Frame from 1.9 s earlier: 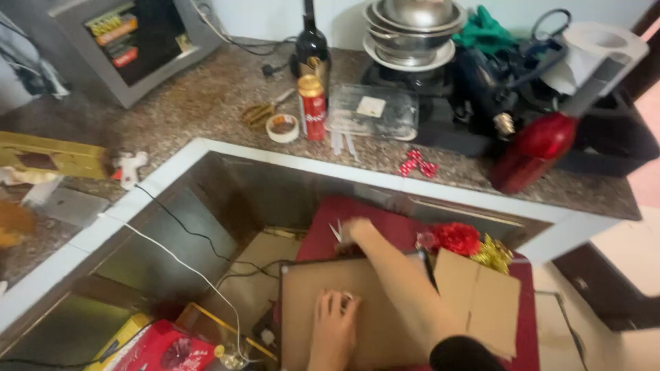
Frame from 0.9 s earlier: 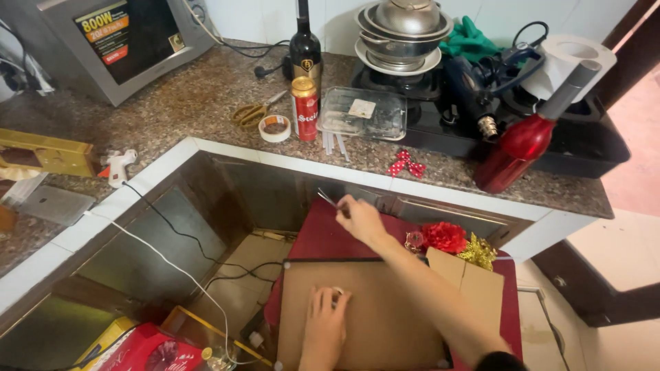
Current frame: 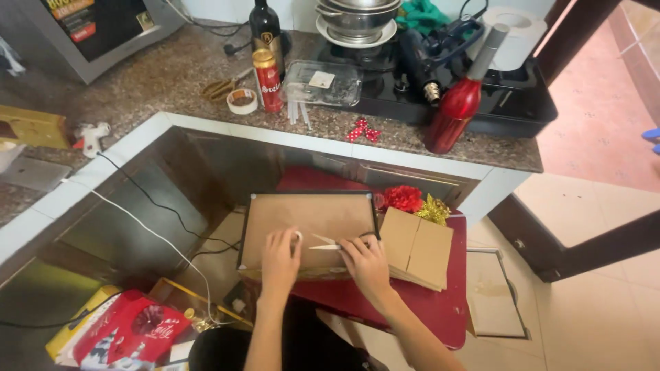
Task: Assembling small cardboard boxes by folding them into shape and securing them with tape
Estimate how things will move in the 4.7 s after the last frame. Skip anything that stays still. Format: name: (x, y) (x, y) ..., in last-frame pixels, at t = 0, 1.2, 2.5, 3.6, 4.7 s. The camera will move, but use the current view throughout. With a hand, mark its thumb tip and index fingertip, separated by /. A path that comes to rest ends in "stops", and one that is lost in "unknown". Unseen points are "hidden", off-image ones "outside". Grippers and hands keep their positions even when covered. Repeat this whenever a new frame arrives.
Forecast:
black-handled scissors: (338, 245) (342, 225) stops
small brown cardboard box: (416, 248) (408, 243) (411, 258) (421, 258) (292, 280)
stack of flat cardboard blanks: hidden (407, 264) (403, 256) (405, 281) (405, 281)
left hand: (302, 242)/(298, 232) (352, 312)/(352, 307) (342, 314)/(338, 298) (415, 299)/(392, 277) (274, 324)/(273, 305)
right hand: (340, 249)/(339, 243) (416, 254)/(447, 241) (435, 267)/(464, 248) (450, 270)/(459, 246) (326, 317)/(338, 285)

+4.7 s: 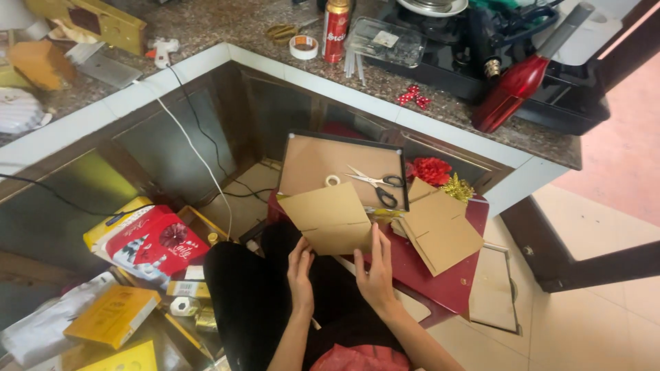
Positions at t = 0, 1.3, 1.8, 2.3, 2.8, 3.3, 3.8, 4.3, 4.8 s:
small brown cardboard box: (328, 218) (337, 235) (336, 244) (332, 263) (321, 258) (335, 253) (343, 240) (348, 248) (335, 281)
left hand: (305, 254)/(304, 239) (310, 258)/(315, 259) (304, 253)/(318, 258) (286, 261)/(298, 244) (283, 257)/(295, 250) (291, 256)/(271, 244) (379, 290)/(315, 247) (333, 277)/(313, 259) (307, 268)/(305, 263)
right hand: (356, 252)/(374, 225) (358, 263)/(376, 239) (356, 266)/(368, 246) (370, 252)/(356, 240) (354, 269)/(333, 239) (371, 243)/(363, 239) (378, 248)/(379, 232) (382, 265)/(380, 248) (369, 279)/(367, 254)

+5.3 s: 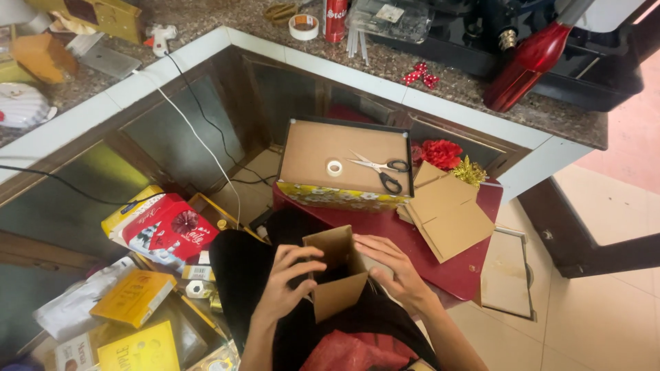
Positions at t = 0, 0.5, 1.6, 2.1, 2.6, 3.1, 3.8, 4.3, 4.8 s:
small brown cardboard box: (335, 272) (339, 269) (333, 262) (333, 264) (335, 266) (338, 268) (357, 269) (353, 293) (346, 290)
left hand: (319, 286)/(324, 269) (342, 299)/(338, 264) (330, 288)/(321, 263) (323, 273)/(291, 238) (329, 275)/(316, 255) (331, 283)/(315, 240) (369, 303)/(351, 261) (355, 337)/(342, 280) (347, 333)/(336, 284)
right hand: (367, 271)/(353, 247) (350, 297)/(344, 271) (351, 281)/(344, 264) (352, 265)/(363, 223) (357, 258)/(353, 250) (345, 256)/(345, 239) (372, 266)/(370, 246) (372, 337)/(353, 287) (368, 328)/(350, 286)

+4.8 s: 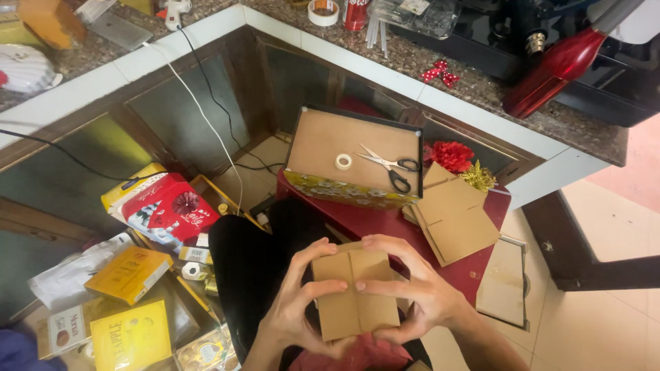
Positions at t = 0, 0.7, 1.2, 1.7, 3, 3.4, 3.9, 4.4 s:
small brown cardboard box: (355, 291) (346, 276) (350, 276) (350, 276) (349, 266) stops
left hand: (352, 334)/(345, 284) (339, 305)/(333, 275) (344, 309)/(343, 275) (341, 307)/(341, 273) (345, 294)/(348, 269) (346, 294)/(349, 268) (347, 294)/(348, 262) (340, 291)/(350, 257)
right hand: (374, 331)/(359, 287) (364, 302)/(348, 273) (368, 305)/(358, 275) (368, 305)/(354, 273) (366, 290)/(355, 257) (367, 289)/(358, 254) (358, 287)/(358, 259) (358, 289)/(353, 260)

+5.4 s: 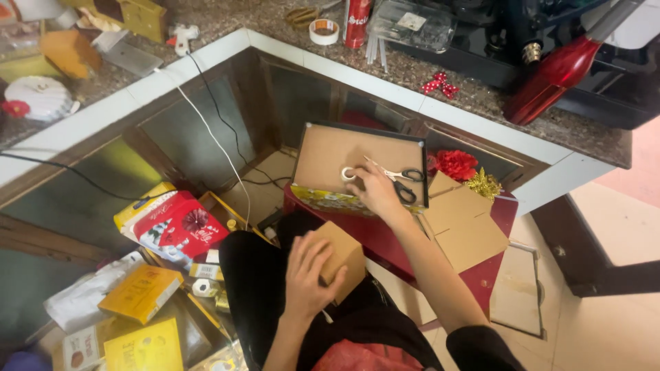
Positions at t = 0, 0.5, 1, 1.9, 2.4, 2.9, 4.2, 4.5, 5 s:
small white tape roll: (349, 174) (375, 229) (364, 261) (364, 264) (363, 270) (361, 277) (358, 271) stops
left hand: (342, 266)/(332, 247) (363, 273)/(363, 254) (355, 268)/(351, 259) (363, 273)/(363, 269) (361, 281)/(362, 273) (359, 287)/(361, 280) (354, 284)/(363, 261) (354, 282)/(363, 262) (357, 289)/(364, 260)
right hand: (350, 188)/(350, 174) (391, 234)/(384, 225) (370, 274)/(365, 253) (368, 265)/(364, 254) (369, 271)/(364, 258) (367, 279)/(361, 268) (351, 284)/(360, 283) (350, 286)/(360, 283) (352, 284)/(364, 280)

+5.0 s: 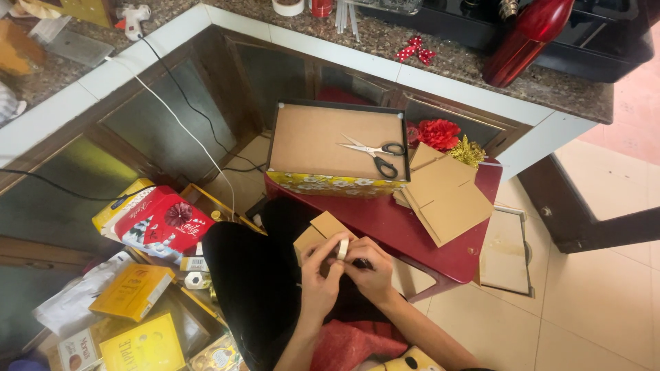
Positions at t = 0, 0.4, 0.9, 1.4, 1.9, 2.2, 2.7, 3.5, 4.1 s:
small white tape roll: (342, 248) (342, 251) (345, 249) (345, 247) (342, 245) (345, 241) (354, 247) (368, 247) (361, 255)
left hand: (340, 269)/(345, 239) (339, 265)/(349, 243) (342, 263)/(351, 240) (343, 263)/(351, 236) (342, 267)/(348, 231) (345, 259)/(342, 239) (340, 253)/(337, 246) (342, 261)/(329, 230) (358, 285)/(348, 256)
right hand: (336, 263)/(347, 259) (334, 266)/(343, 264) (336, 260)/(346, 260) (335, 260)/(346, 259) (335, 256)/(345, 255) (343, 259)/(351, 253) (343, 256)/(349, 236) (356, 244)/(357, 240) (359, 240)/(353, 243)

